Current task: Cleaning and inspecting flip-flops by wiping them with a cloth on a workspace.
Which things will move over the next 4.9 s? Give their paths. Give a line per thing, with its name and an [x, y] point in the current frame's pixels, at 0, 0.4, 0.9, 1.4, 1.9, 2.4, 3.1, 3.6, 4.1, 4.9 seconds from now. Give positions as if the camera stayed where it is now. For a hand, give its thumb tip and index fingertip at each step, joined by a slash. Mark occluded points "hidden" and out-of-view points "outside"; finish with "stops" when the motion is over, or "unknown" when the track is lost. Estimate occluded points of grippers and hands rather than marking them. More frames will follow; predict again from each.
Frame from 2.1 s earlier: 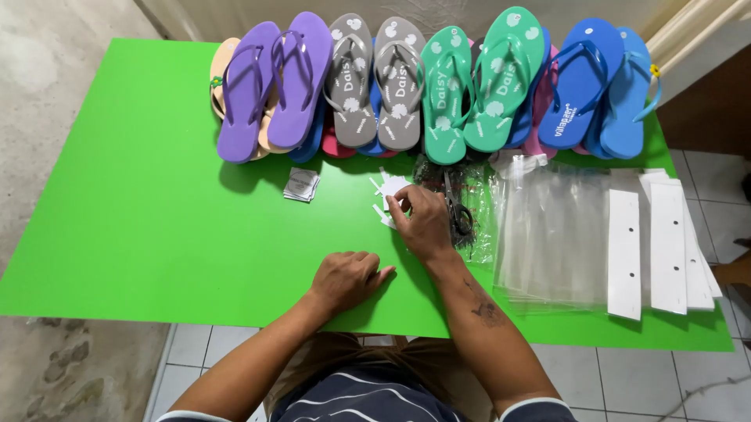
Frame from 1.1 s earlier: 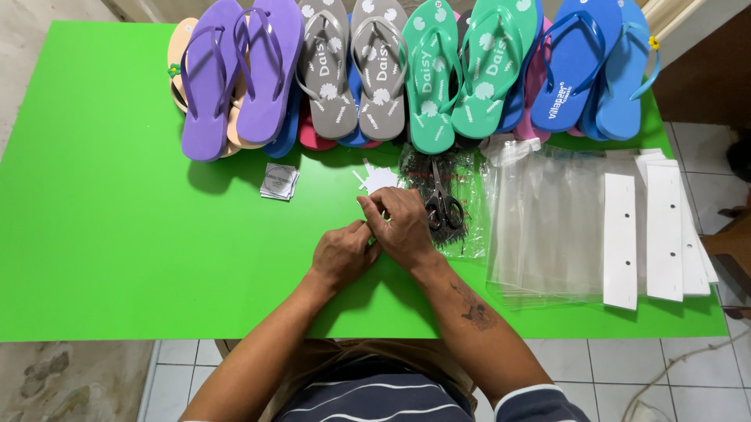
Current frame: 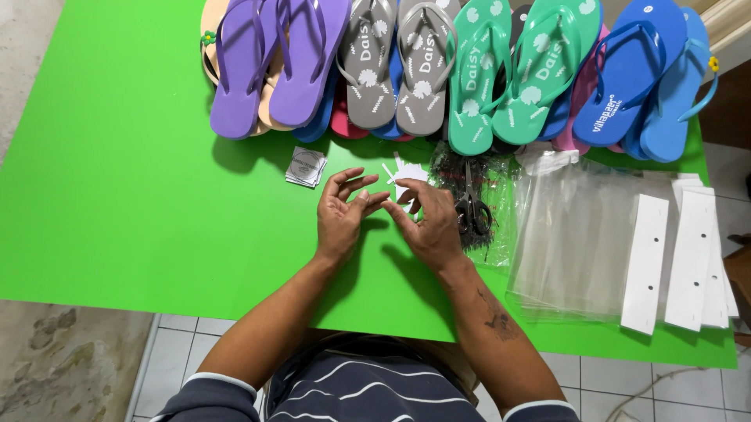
crumpled white cloth: [544, 159] [544, 159] [546, 157] [547, 161] [566, 151] [596, 169] [525, 106] [558, 84] [608, 87] [550, 125]
green Daisy flip-flop: [547, 68] [547, 68] [547, 68] [547, 68] [547, 68] [547, 68] [547, 68] [545, 57] [597, 35] [450, 132]
left hand: [366, 192]/[360, 170] [376, 197]/[368, 181] [389, 205]/[391, 194] [392, 210]/[397, 205] [392, 216]/[399, 211] [394, 217]/[401, 211] [393, 215]/[399, 211] [391, 216]/[398, 212] [387, 206]/[390, 199] [448, 111]/[443, 96]
right hand: [385, 203]/[397, 184] [401, 197]/[404, 204] [558, 155]/[564, 157] [534, 170]/[561, 167] [569, 157]/[584, 161] [629, 148]/[611, 160] [497, 92]/[526, 95] [553, 57]/[577, 63] [606, 43]/[630, 54] [525, 99]/[546, 82]

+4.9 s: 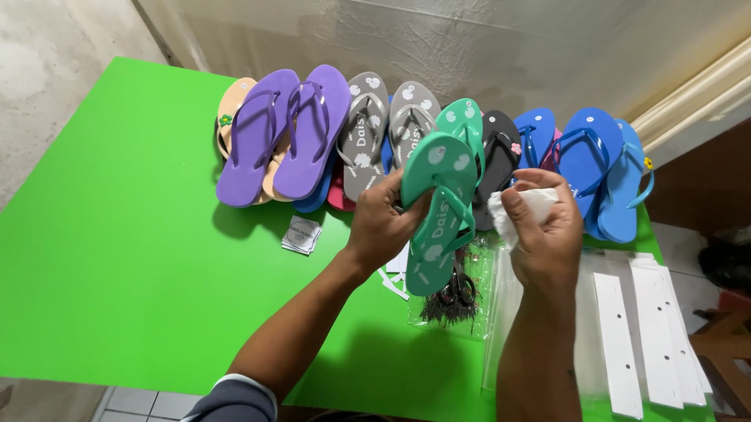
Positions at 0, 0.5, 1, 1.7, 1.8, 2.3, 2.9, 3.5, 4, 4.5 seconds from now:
crumpled white cloth: [523, 210] [501, 232] [477, 256] [476, 210] [473, 212] [460, 220] [445, 229] [449, 261] [446, 250] [451, 229]
green Daisy flip-flop: [439, 211] [444, 199] [458, 207] [432, 231] [434, 237] [426, 239] [391, 211] [410, 244] [412, 224] [384, 199]
left hand: [438, 194]/[434, 182] [433, 204]/[456, 175] [442, 207]/[459, 183] [441, 211]/[435, 197] [444, 212]/[437, 207] [435, 200]/[425, 200] [355, 150]/[363, 169] [436, 211]/[422, 197] [401, 173]/[398, 185] [352, 144]/[356, 162]
right hand: [502, 189]/[517, 176] [448, 221]/[453, 215] [450, 230]/[457, 233] [465, 207]/[461, 203] [463, 206]/[453, 233] [455, 211]/[450, 241] [450, 223]/[446, 235] [460, 223]/[451, 234] [461, 212]/[449, 243] [444, 216]/[448, 227]

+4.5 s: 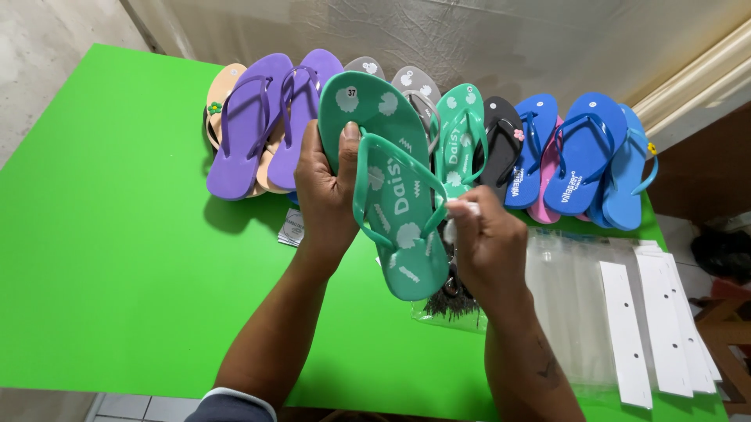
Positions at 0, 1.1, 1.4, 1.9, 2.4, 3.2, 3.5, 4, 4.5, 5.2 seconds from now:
crumpled white cloth: [460, 218] [441, 222] [437, 208] [483, 206] [455, 228] [445, 228] [428, 231] [438, 239] [505, 201] [493, 188]
green Daisy flip-flop: [390, 185] [387, 195] [394, 197] [449, 176] [450, 183] [434, 181] [410, 175] [427, 183] [427, 250] [428, 250]
left hand: [352, 125]/[357, 145] [350, 127]/[358, 150] [360, 125]/[358, 145] [448, 181]/[444, 162] [449, 189]/[441, 170] [435, 183]/[422, 180] [389, 159]/[381, 160] [419, 160]/[405, 142] [442, 202]/[450, 196] [442, 192]/[443, 197]
right hand: [452, 203]/[455, 216] [440, 215]/[438, 225] [430, 207]/[437, 212] [522, 187]/[471, 191] [465, 181]/[439, 221] [450, 199]/[435, 231] [417, 219]/[425, 233] [421, 231]/[430, 240] [540, 184]/[502, 180] [474, 179]/[486, 179]

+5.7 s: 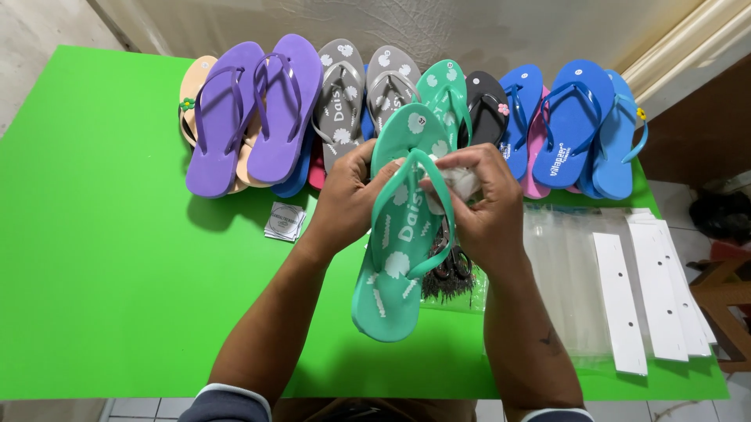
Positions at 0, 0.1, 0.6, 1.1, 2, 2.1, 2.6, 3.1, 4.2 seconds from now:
crumpled white cloth: [455, 185] [452, 186] [462, 176] [458, 215] [447, 193] [422, 192] [400, 275] [395, 237] [434, 206]
green Daisy flip-flop: [405, 223] [400, 222] [402, 219] [392, 209] [385, 182] [386, 183] [354, 153] [385, 167] [324, 133]
left hand: [408, 157]/[413, 161] [404, 154]/[409, 157] [403, 150]/[404, 159] [389, 138]/[391, 148] [372, 137]/[369, 140] [375, 139]/[372, 140] [324, 120]/[323, 117] [379, 142]/[372, 129] [266, 108]/[269, 115]
right hand: [424, 176]/[442, 167] [414, 184]/[437, 170] [446, 161]/[451, 155] [460, 172]/[440, 198] [452, 195]/[454, 184] [419, 192]/[415, 184] [393, 287]/[386, 278] [383, 244]/[380, 235] [391, 196]/[421, 199]

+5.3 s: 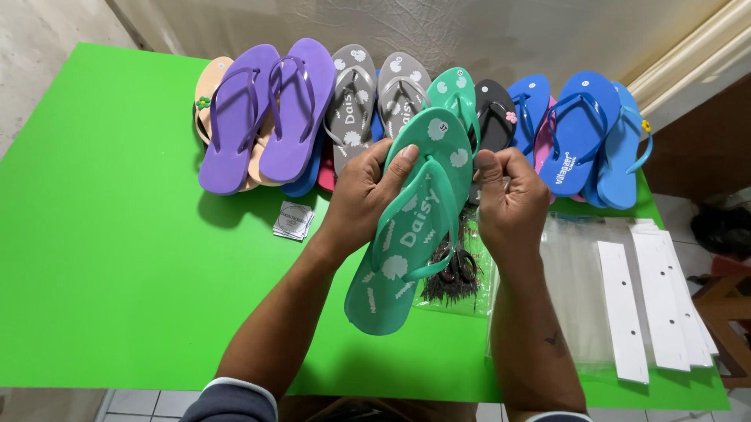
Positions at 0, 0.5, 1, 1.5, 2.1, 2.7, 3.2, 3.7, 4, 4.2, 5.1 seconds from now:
crumpled white cloth: hidden [464, 196] hidden hidden hidden [532, 200] [511, 180] [471, 190] [449, 196] [488, 180] [511, 197]
green Daisy flip-flop: [411, 220] [408, 224] [405, 219] [409, 224] [408, 225] [366, 273] stops
green Daisy flip-flop: [454, 103] [454, 103] [454, 103] [454, 103] [454, 103] [454, 103] [454, 103] [444, 126] [445, 125] [457, 105] [428, 195]
left hand: [412, 147]/[421, 168] [414, 154]/[415, 170] [397, 140]/[402, 168] [410, 164]/[385, 116] [385, 173]/[375, 116] [347, 194]/[346, 173] [341, 171]/[333, 148] [352, 178]/[347, 150] [364, 182]/[359, 155] [373, 162]/[366, 140] [422, 176]/[425, 161]
right hand: [485, 152]/[481, 183] [411, 209]/[458, 182] [429, 198]/[450, 213] [428, 195]/[444, 229] [427, 188]/[446, 220] [503, 164]/[508, 200] [485, 160]/[490, 164] [432, 182]/[422, 154] [444, 172]/[444, 139] [461, 164]/[465, 125] [480, 164]/[482, 150]

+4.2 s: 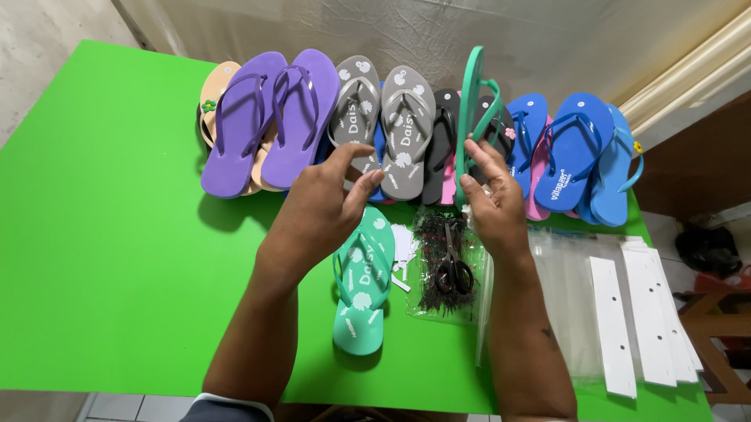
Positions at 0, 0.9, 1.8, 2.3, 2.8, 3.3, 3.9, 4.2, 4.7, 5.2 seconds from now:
crumpled white cloth: [488, 195] [512, 214] hidden hidden [594, 202] [517, 190] [485, 204] [483, 201] [499, 192] [483, 193]
green Daisy flip-flop: [472, 127] [442, 215] [475, 190] [500, 206] [449, 227] [464, 277] [453, 286] [463, 271] [477, 264] [483, 261]
left hand: [380, 174]/[373, 152] [427, 190]/[431, 175] [436, 204]/[461, 168] [442, 206]/[458, 170] [427, 199]/[421, 174] [454, 242]/[453, 224] [449, 252]/[449, 240] [447, 236]/[446, 218] [449, 220]/[448, 206] [453, 201]/[446, 197]
right hand: [463, 178]/[468, 141] [484, 181]/[486, 167] [470, 228]/[461, 210] [479, 235]/[460, 215] [574, 196]/[607, 173] [528, 193]/[523, 158] [469, 183]/[458, 183] [468, 196]/[467, 161] [488, 176]/[489, 174] [456, 192]/[473, 176]

